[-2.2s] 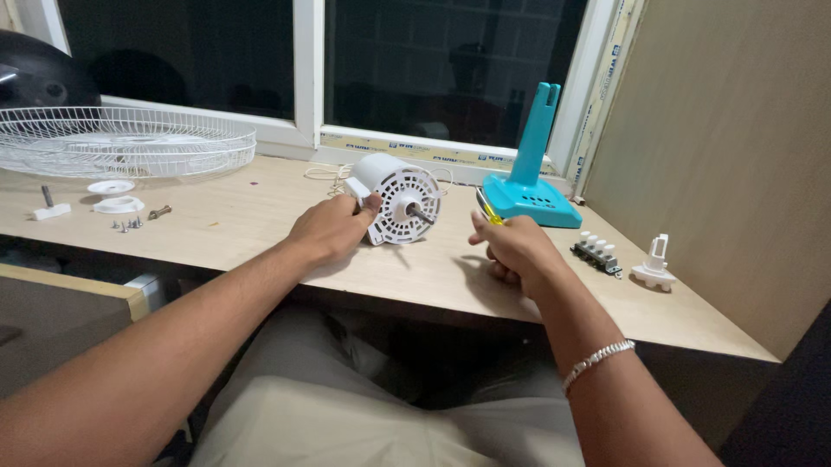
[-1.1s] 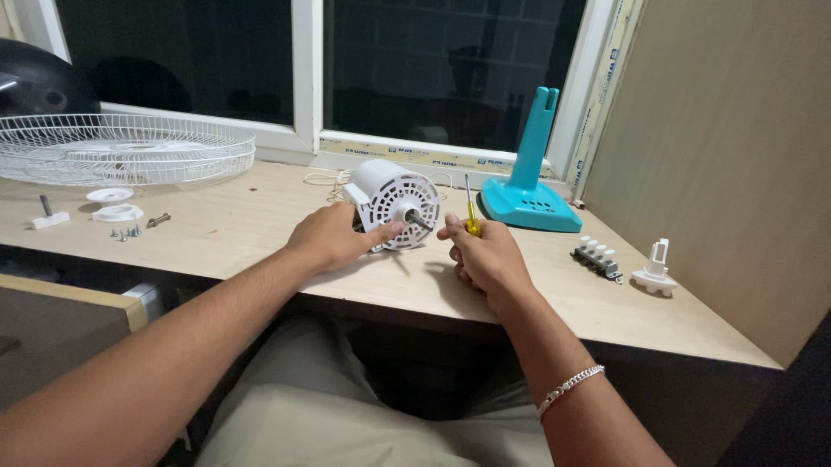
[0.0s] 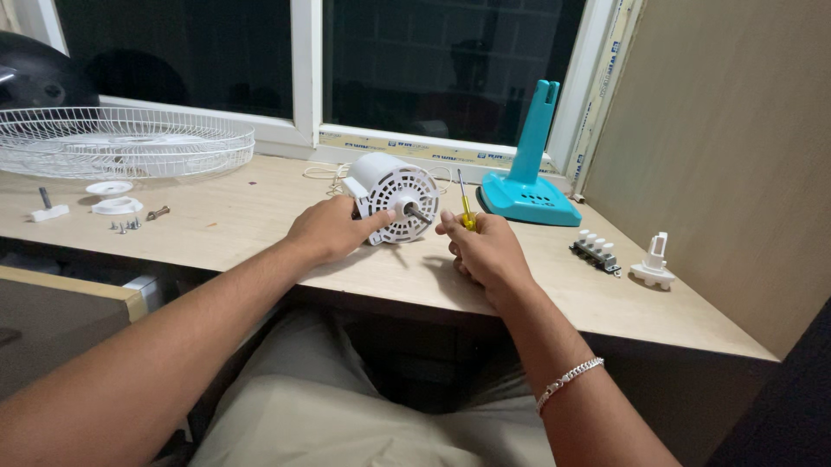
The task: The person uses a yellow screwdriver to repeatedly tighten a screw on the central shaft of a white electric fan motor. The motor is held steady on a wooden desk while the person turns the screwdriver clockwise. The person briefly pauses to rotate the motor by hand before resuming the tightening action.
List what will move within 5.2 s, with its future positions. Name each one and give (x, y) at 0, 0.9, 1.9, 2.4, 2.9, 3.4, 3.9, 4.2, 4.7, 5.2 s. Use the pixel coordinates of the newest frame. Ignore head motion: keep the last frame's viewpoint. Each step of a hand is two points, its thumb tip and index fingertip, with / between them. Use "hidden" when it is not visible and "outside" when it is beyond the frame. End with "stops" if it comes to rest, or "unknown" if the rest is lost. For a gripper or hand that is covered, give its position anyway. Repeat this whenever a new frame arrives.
yellow screwdriver: (467, 215) (467, 215) (471, 213) (471, 194) (461, 207) (451, 208) stops
left hand: (393, 218)/(366, 239) (392, 219)/(366, 239) (392, 221)/(374, 228) (391, 214)/(379, 228) (394, 214)/(372, 233) stops
right hand: (443, 212)/(438, 233) (443, 218)/(439, 235) (451, 203)/(445, 230) (472, 195)/(453, 219) (458, 209)/(451, 225) (446, 212)/(446, 228) stops

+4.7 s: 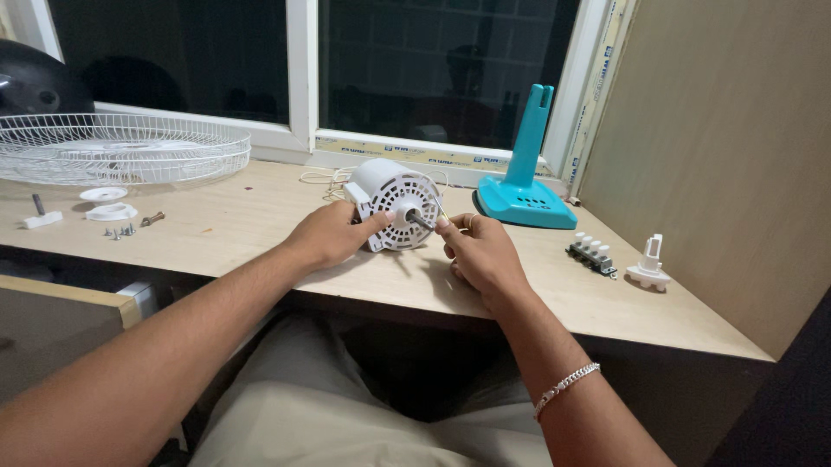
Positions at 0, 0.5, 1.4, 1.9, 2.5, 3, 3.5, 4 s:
white fan motor: (392, 204) (393, 205) (393, 205) (392, 204) (394, 205) (394, 205) (455, 203) (495, 207)
yellow screwdriver: (443, 215) (446, 212) (436, 219) (439, 210) (427, 217) (456, 216) (513, 213) (532, 210)
left hand: (390, 219)/(369, 238) (388, 219)/(369, 240) (388, 218)/(371, 236) (388, 217)/(372, 234) (391, 217)/(376, 232) (390, 218)/(374, 237) (463, 208)/(451, 211) (508, 216)/(489, 226)
right hand: (436, 219)/(439, 233) (439, 215)/(440, 232) (441, 220)/(441, 226) (437, 214)/(445, 213) (427, 215)/(431, 218) (442, 211)/(447, 214) (520, 210)/(521, 223) (536, 206)/(536, 219)

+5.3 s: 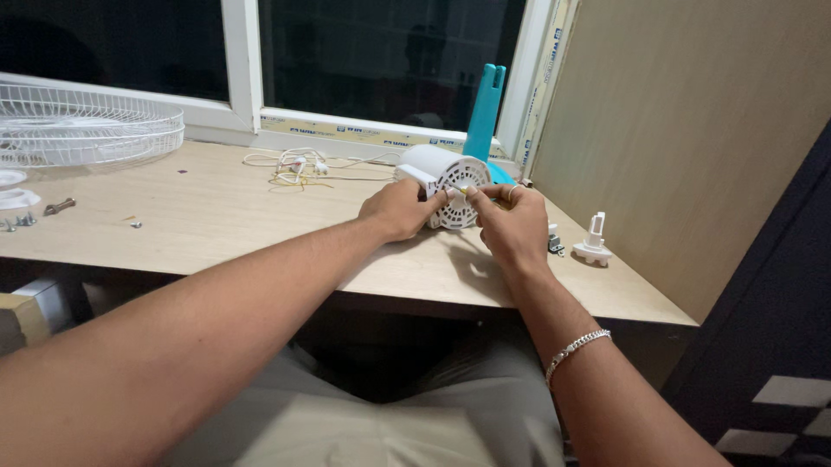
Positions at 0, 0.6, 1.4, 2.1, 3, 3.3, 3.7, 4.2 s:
white fan motor: (444, 185) (430, 183) (414, 185) (400, 187) (388, 185) (387, 185) (408, 184) (416, 180)
yellow screwdriver: (467, 191) (461, 193) (479, 188) (458, 205) (445, 207) (446, 206) (450, 200) (474, 203)
left hand: (452, 197)/(429, 210) (441, 195)/(421, 209) (418, 201)/(403, 213) (387, 215)/(383, 219) (390, 213)/(379, 218) (391, 215)/(379, 217) (409, 214)/(398, 219) (416, 209)/(405, 207)
right hand: (468, 189)/(472, 197) (461, 191)/(467, 198) (468, 182)/(469, 171) (437, 195)/(443, 199) (422, 202)/(428, 205) (426, 194)/(433, 202) (447, 184)/(454, 191) (455, 196)/(465, 202)

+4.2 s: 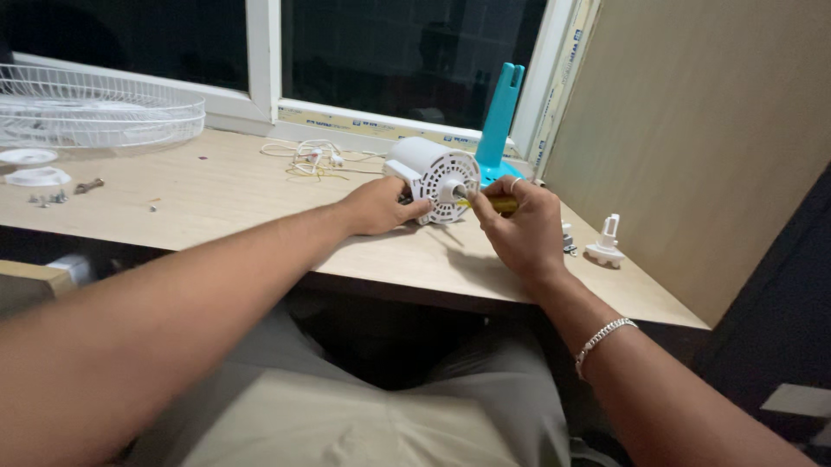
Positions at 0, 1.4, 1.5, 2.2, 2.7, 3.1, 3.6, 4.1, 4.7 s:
white fan motor: (432, 179) (431, 180) (431, 180) (426, 180) (407, 183) (388, 186) stops
yellow screwdriver: (491, 204) (473, 203) (472, 201) (464, 203) (438, 211) (429, 217) (422, 223) stops
left hand: (431, 207)/(420, 205) (430, 206)/(421, 206) (429, 204)/(421, 207) (427, 204)/(422, 206) (403, 211)/(390, 212) (387, 217)/(377, 218) stops
right hand: (472, 195)/(482, 202) (453, 203)/(465, 190) (455, 203)/(466, 194) (453, 207)/(460, 200) (443, 207)/(452, 207) (428, 223)/(433, 216) (426, 239)/(420, 216) (419, 219)/(428, 220) (414, 229)/(416, 214)

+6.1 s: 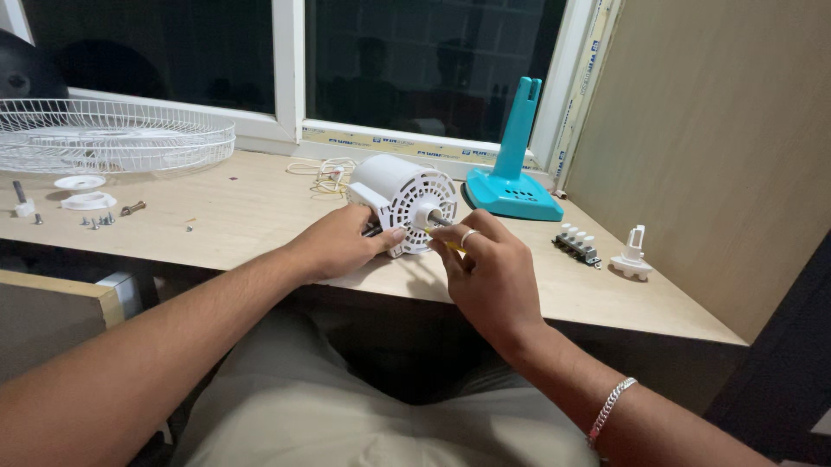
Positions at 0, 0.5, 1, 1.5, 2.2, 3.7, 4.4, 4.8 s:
right hand: (430, 246)/(434, 236) (433, 232)/(446, 230) (430, 236)/(446, 230) (435, 240)/(432, 228) (442, 226)/(454, 231) (446, 225)/(466, 225) (445, 228)/(460, 222) (450, 239)/(453, 229)

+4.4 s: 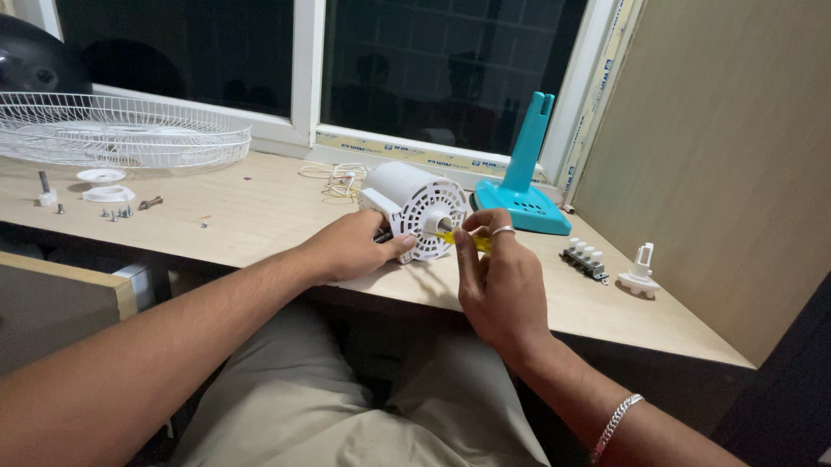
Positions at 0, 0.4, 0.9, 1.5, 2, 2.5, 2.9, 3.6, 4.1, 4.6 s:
left hand: (412, 243)/(400, 239) (412, 245)/(402, 241) (412, 244)/(400, 242) (412, 244)/(400, 242) (421, 238)/(392, 248) (411, 223)/(397, 237) (408, 227)/(384, 239) (406, 227)/(388, 238) (403, 225)/(388, 239) (412, 223)/(392, 239)
right hand: (456, 236)/(471, 230) (461, 247)/(464, 237) (447, 240)/(471, 244) (449, 244)/(467, 232) (445, 237)/(462, 236) (449, 244)/(462, 229) (446, 248)/(459, 232) (442, 251)/(449, 235) (446, 240)/(457, 236) (439, 237)/(452, 227)

